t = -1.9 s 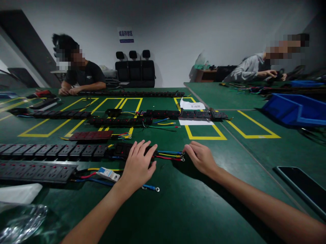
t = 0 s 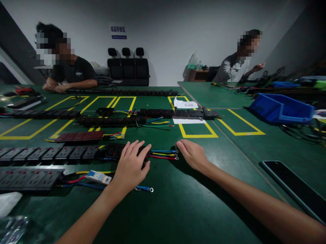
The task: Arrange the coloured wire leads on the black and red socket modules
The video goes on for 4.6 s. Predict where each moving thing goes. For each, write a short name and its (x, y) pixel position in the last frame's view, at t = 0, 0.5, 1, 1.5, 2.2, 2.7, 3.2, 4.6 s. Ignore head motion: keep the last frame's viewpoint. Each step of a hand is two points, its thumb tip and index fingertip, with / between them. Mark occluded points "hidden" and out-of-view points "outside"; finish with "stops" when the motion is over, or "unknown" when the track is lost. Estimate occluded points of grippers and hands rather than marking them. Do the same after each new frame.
right hand: (177, 143)/(176, 149) (180, 140)/(177, 149) (179, 142)/(178, 151) (180, 142)/(179, 149) (179, 143)/(178, 153) (178, 144)/(179, 154) (178, 145)/(179, 155) (174, 150)/(178, 154)

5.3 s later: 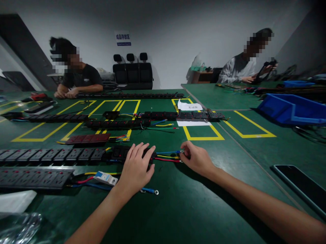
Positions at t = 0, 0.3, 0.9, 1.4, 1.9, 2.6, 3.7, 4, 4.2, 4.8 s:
right hand: (182, 154)/(182, 151) (184, 155)/(183, 154) (179, 158)/(177, 154) (178, 157)/(177, 155) (178, 156)/(181, 156) (178, 153)/(180, 155) (182, 152)/(181, 152) (180, 155)/(181, 157) (180, 156)/(181, 157) (179, 157)/(182, 160)

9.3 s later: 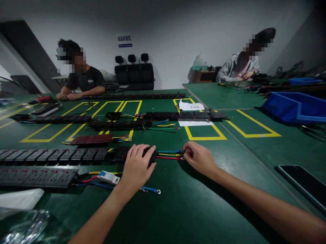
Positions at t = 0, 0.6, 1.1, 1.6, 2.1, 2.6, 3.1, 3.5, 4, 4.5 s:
right hand: (186, 153)/(185, 152) (186, 152)/(181, 153) (187, 153)/(182, 153) (185, 154)/(183, 155) (181, 152)/(182, 154) (181, 152)/(183, 156) (179, 154)/(185, 162) (181, 155)/(187, 163) (181, 152)/(188, 160) (181, 152)/(188, 161)

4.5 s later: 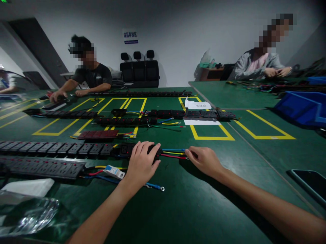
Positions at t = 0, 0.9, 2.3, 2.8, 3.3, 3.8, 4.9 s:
right hand: (185, 151)/(193, 160) (185, 151)/(192, 160) (185, 151)/(192, 160) (185, 151)/(192, 160) (185, 151)/(193, 160) (185, 151)/(189, 157) (184, 159)/(189, 162)

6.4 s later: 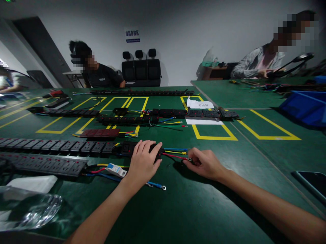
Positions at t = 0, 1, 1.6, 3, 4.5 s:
right hand: (186, 161)/(190, 161) (188, 149)/(193, 157) (188, 153)/(190, 154) (192, 145)/(190, 146) (190, 151)/(187, 151)

